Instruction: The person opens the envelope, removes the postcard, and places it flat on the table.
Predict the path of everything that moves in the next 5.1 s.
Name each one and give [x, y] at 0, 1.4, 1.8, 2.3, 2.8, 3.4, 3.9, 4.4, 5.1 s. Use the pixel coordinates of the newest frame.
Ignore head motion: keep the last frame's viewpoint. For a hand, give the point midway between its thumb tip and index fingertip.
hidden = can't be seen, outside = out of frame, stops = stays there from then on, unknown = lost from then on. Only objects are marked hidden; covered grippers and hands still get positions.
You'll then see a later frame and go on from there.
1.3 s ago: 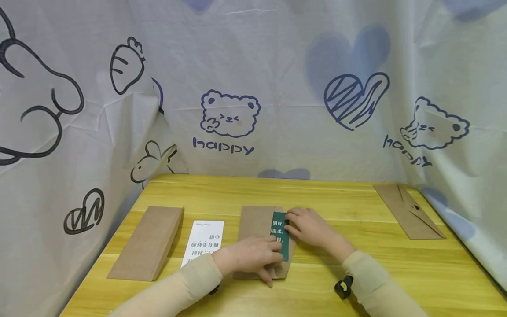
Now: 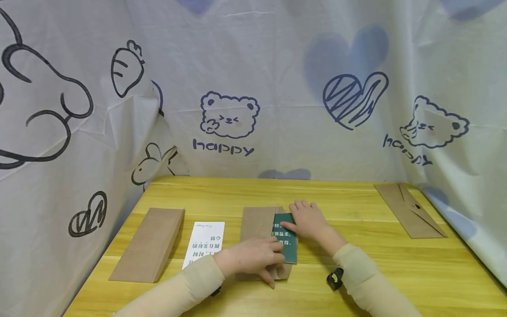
dark green postcard: [284, 238] [316, 243] stops
left hand: [273, 272] [271, 272] [271, 272] [273, 273] [279, 269] [307, 248] [342, 234] [363, 237] unknown
right hand: [283, 215] [315, 222] [319, 222] [315, 222] [318, 220] [350, 214] [388, 214] [405, 225] [395, 235]

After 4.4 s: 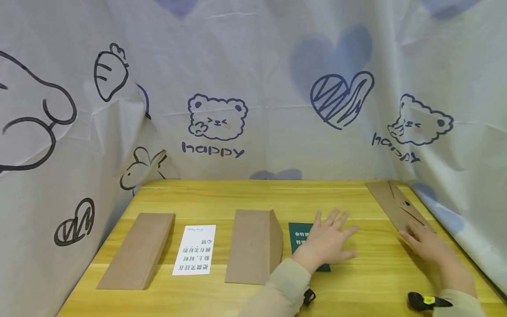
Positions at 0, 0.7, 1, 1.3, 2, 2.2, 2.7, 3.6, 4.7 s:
brown paper envelope with heart clasp: [399, 208] [396, 212] [391, 218] [383, 222] [370, 229] [368, 232] [364, 240] [363, 242] [368, 241]
right hand: [394, 223] [385, 232] [381, 240] [374, 248] [364, 261] [364, 265] [366, 251] [366, 237] [384, 239]

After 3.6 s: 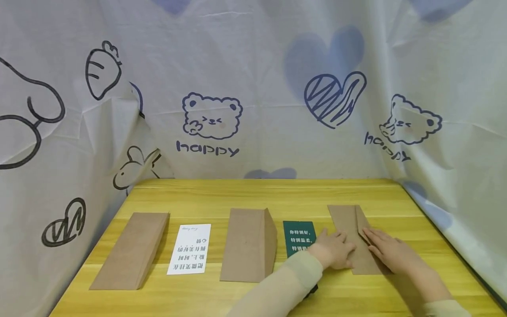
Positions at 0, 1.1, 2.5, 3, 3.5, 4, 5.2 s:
left hand: [350, 251] [350, 251] [373, 255] [382, 259] [378, 260] stops
right hand: [358, 234] [376, 236] [378, 239] [378, 238] [377, 239] [371, 237] [372, 237]

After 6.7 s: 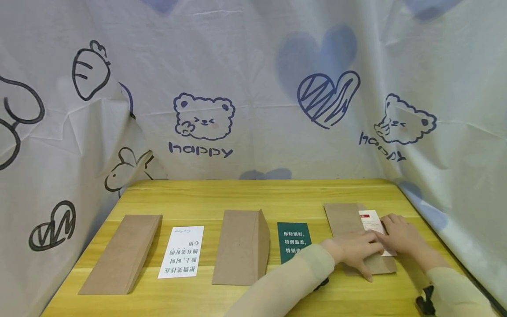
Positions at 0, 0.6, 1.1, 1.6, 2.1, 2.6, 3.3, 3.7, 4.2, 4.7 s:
white postcard with red stripe: [376, 232] [376, 232] [378, 229] [389, 232] [399, 236] [409, 240] stops
right hand: [367, 223] [369, 223] [369, 219] [385, 221] [396, 226] [406, 230] [404, 233] [403, 233] [398, 230] [399, 230]

